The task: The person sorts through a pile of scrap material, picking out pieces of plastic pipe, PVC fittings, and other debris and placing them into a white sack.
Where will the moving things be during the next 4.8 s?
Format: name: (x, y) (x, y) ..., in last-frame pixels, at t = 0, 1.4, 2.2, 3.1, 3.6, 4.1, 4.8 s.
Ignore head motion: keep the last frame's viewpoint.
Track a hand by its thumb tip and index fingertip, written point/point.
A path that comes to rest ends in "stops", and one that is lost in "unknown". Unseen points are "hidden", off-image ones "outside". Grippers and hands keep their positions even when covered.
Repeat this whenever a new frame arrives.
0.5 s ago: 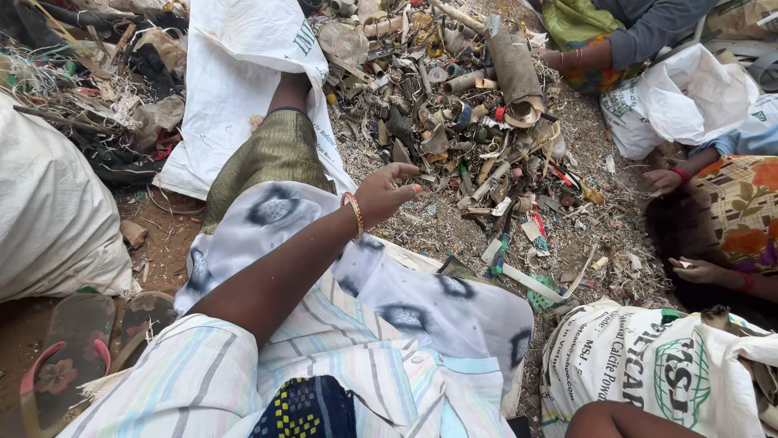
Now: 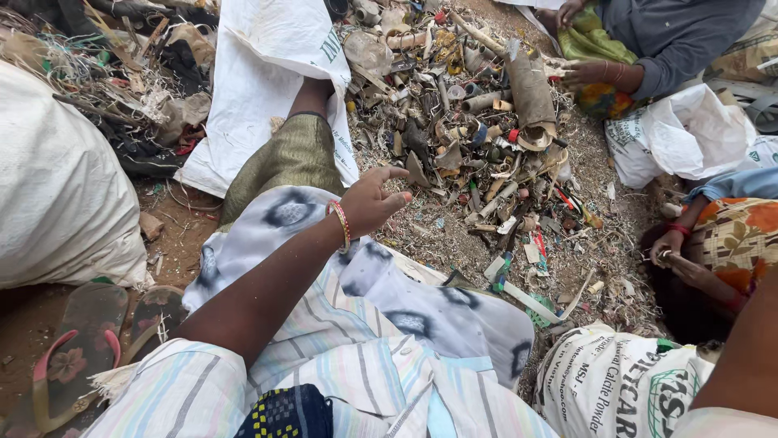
round brown plastic lid: hidden hidden (477, 180) (435, 203) (446, 188) (495, 179) (459, 204)
blue and beige broken plastic cup: (478, 133) (506, 122) (502, 187) stops
left hand: (407, 198)/(404, 176) (427, 202)/(422, 195) (425, 210)/(420, 203) (420, 222)/(417, 217) (412, 212)/(411, 204) stops

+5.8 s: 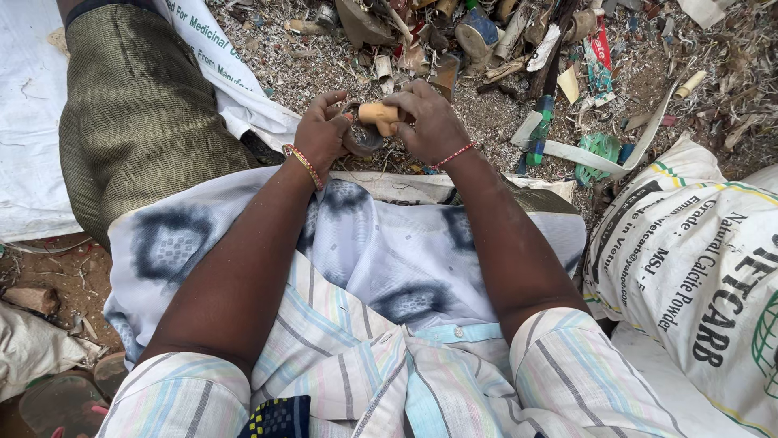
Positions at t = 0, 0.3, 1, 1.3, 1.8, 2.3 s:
orange PVC tee fitting: (379, 117) (369, 118) (357, 120) (329, 100) stops
blue and beige broken plastic cup: (475, 35) (475, 35) (445, 56) (364, 108) (364, 117) (364, 116)
brownish translucent plastic shard: (445, 73) (445, 73) (445, 73) (445, 73) (446, 75) (411, 89)
left hand: (349, 118)/(346, 94) (340, 106)/(356, 96) (359, 102)/(366, 109) (347, 93)/(349, 98) (353, 99)/(338, 90) (358, 104)/(338, 93)
right hand: (395, 114)/(395, 85) (385, 125)/(390, 103) (442, 82)/(454, 66) (384, 134)/(366, 114) (439, 91)/(444, 74) (431, 93)/(431, 86)

